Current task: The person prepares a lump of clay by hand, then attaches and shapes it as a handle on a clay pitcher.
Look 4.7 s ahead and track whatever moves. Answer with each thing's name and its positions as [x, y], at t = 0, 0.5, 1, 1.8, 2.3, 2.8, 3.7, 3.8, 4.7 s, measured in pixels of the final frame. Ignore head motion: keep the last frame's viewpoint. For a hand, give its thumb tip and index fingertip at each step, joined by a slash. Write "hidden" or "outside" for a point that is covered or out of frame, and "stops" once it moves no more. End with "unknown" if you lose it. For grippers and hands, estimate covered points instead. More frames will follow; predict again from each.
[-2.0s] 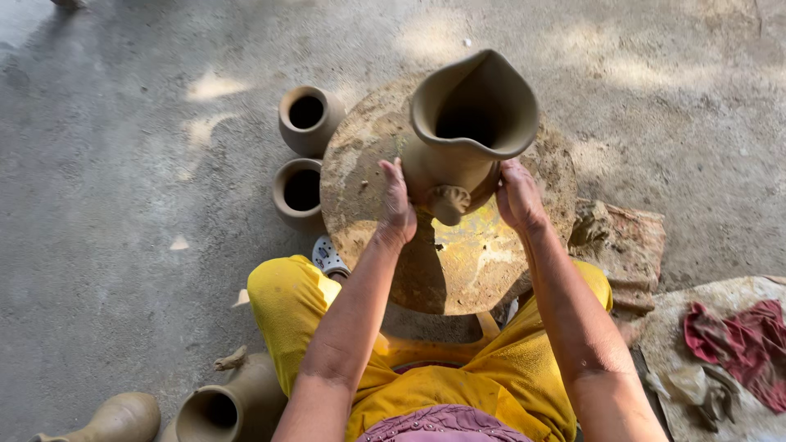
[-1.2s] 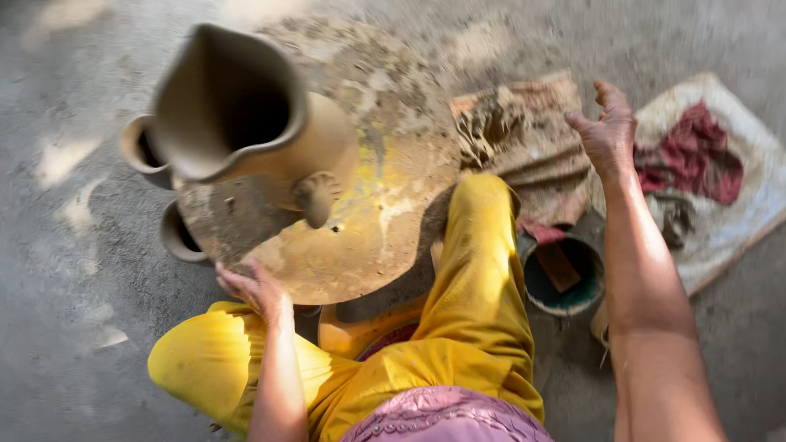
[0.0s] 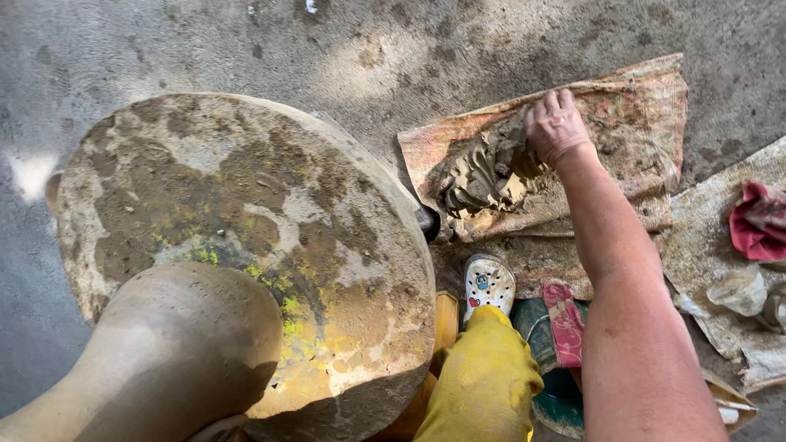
lump of clay: [528, 152] [572, 174] [642, 142] [444, 351] [434, 378] [379, 406] outside outside outside
left hand: [187, 389]/[145, 406] [207, 369]/[159, 387] [251, 328]/[203, 338] [432, 356]/[427, 311] [397, 384]/[416, 304] [390, 398]/[384, 359] outside outside outside
right hand: [538, 127]/[540, 109] [585, 173]/[589, 166] [654, 124]/[655, 129] [437, 381]/[453, 336] [446, 416]/[457, 335] outside/[405, 414] outside outside/[315, 440] outside/[332, 415]

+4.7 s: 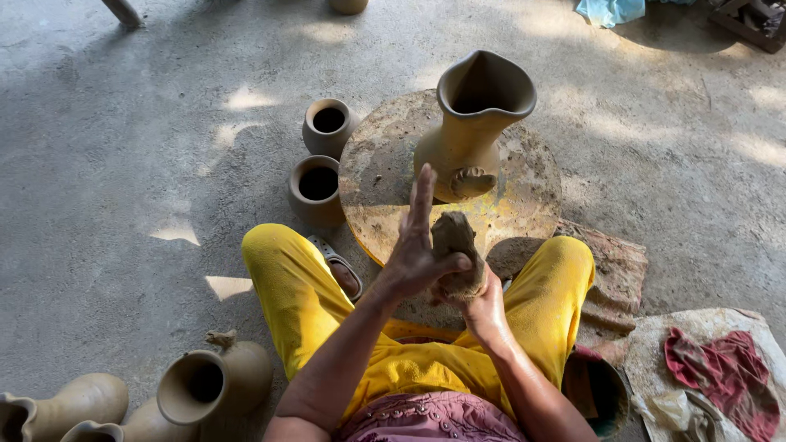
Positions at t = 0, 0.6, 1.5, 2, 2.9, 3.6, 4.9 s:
lump of clay: [457, 254] [482, 277] [501, 250] [500, 241] [492, 281] [504, 266] [496, 280]
left hand: [471, 260]/[423, 177] [501, 318]/[505, 264] [507, 304]/[503, 247] [504, 280]/[479, 212] [511, 327]/[492, 217] [501, 335]/[522, 255] [475, 318]/[467, 234]
right hand: [439, 291]/[448, 264] [468, 291]/[461, 221] [495, 227]/[512, 193] [511, 212]/[526, 189] [466, 281]/[471, 242] [507, 229]/[494, 203] [489, 271]/[505, 259]

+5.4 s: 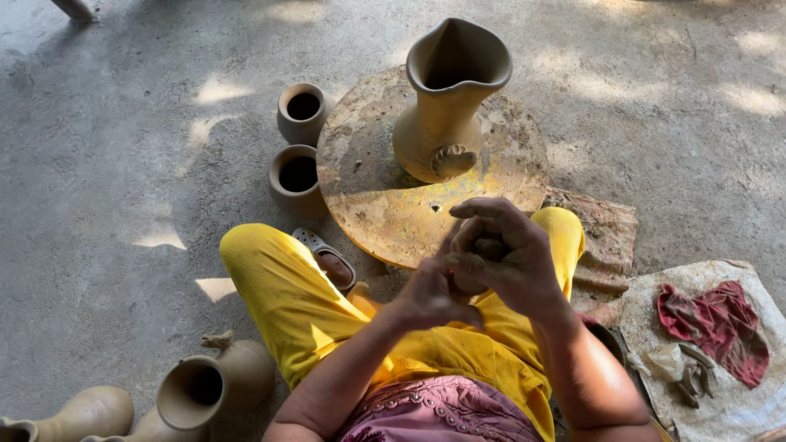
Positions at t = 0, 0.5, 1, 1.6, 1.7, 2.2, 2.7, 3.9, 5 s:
lump of clay: [476, 262] [475, 265] [354, 226] [364, 205] [370, 211] stops
long thin stick: hidden hidden hidden [597, 437] [597, 437] [597, 437] [598, 406] [634, 279] [474, 163]
left hand: [488, 322]/[481, 219] [476, 318]/[473, 233] [356, 222]/[372, 227] [363, 185]/[341, 190] [368, 179]/[349, 185] [360, 195]/[356, 185] [330, 201]/[330, 197] [586, 305]/[591, 291] [370, 255]/[339, 217]
right hand: [455, 255]/[464, 204] [462, 255]/[456, 211] [688, 251]/[706, 235] [742, 394]/[749, 390] [741, 414]/[744, 408] outside [576, 428]/[579, 425] [522, 378]/[527, 349] [476, 160]/[474, 148]

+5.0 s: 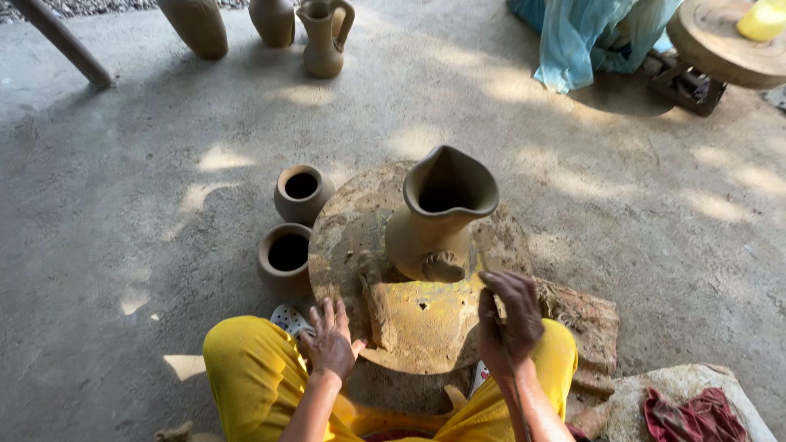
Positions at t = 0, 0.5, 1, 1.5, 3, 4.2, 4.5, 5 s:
long thin stick: [499, 319] [485, 312] [490, 309] [493, 311] [495, 310] [511, 332] [664, 359] outside
left hand: [365, 342]/[338, 299] [362, 347]/[335, 303] [361, 348]/[336, 303] [363, 348]/[336, 303] [362, 348]/[334, 302] [382, 328]/[372, 307] [363, 340]/[358, 322] [331, 309]/[327, 292]
right hand: [488, 285]/[488, 276] [465, 271]/[465, 264] [471, 276]/[472, 269] [480, 277]/[481, 271] [479, 275]/[480, 268] [519, 306]/[515, 291] [658, 336]/[661, 326] outside

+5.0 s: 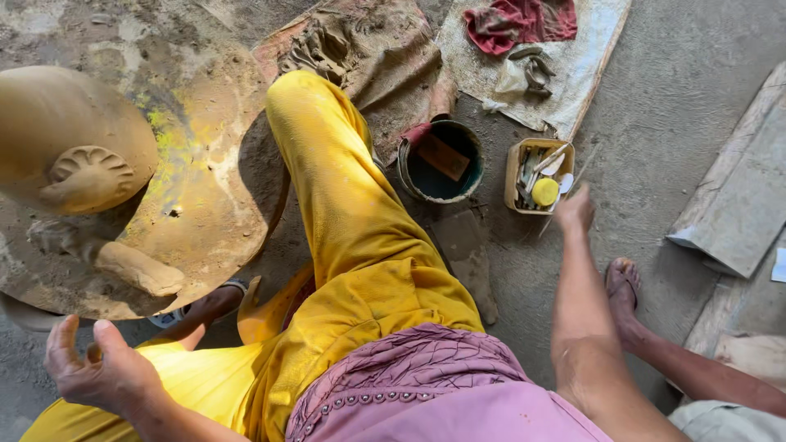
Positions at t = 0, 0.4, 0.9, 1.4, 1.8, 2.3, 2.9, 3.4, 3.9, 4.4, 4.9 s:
lump of clay: [113, 258] [113, 258] [113, 258] [113, 258] [113, 258] [113, 258] [140, 295] outside outside outside outside
left hand: [106, 334]/[82, 323] [189, 311]/[166, 299] [185, 305]/[163, 292] [185, 329]/[164, 319] [166, 326]/[143, 320] [185, 313]/[162, 305] [232, 292]/[179, 285] [158, 434]/[131, 349] [111, 174]/[2, 85] [169, 176]/[101, 100] [182, 184]/outside
right hand: [561, 193]/[585, 180] [575, 267]/[585, 263] [521, 310]/[522, 306] [397, 81]/[395, 87] [41, 135]/[70, 142] [84, 139]/[103, 145] [367, 140]/[354, 133] [134, 310]/[115, 282] outside [2, 122]/outside outside

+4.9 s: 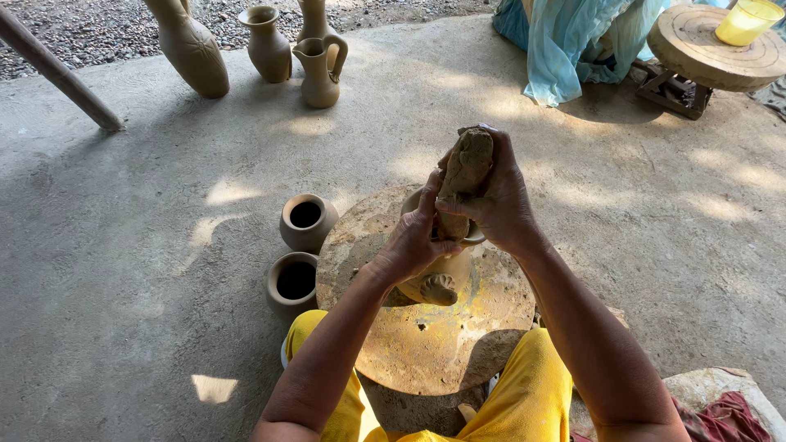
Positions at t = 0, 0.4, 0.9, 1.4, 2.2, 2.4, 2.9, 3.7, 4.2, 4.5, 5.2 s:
left hand: [463, 249]/[432, 167] [465, 245]/[424, 174] [462, 249]/[435, 173] [465, 252]/[435, 173] [488, 234]/[448, 155] [486, 231]/[467, 169] [478, 230]/[450, 163] [476, 247]/[420, 180] [468, 243]/[429, 185] [463, 243]/[437, 186] [449, 245]/[439, 189]
right hand: [438, 202]/[466, 139] [441, 209]/[466, 146] [447, 213]/[481, 156] [443, 209]/[478, 157] [459, 217]/[498, 136] [495, 235]/[510, 193] [455, 272]/[473, 225] [447, 203]/[487, 132] [454, 205]/[495, 136] [458, 207]/[499, 138] [462, 205]/[504, 138]

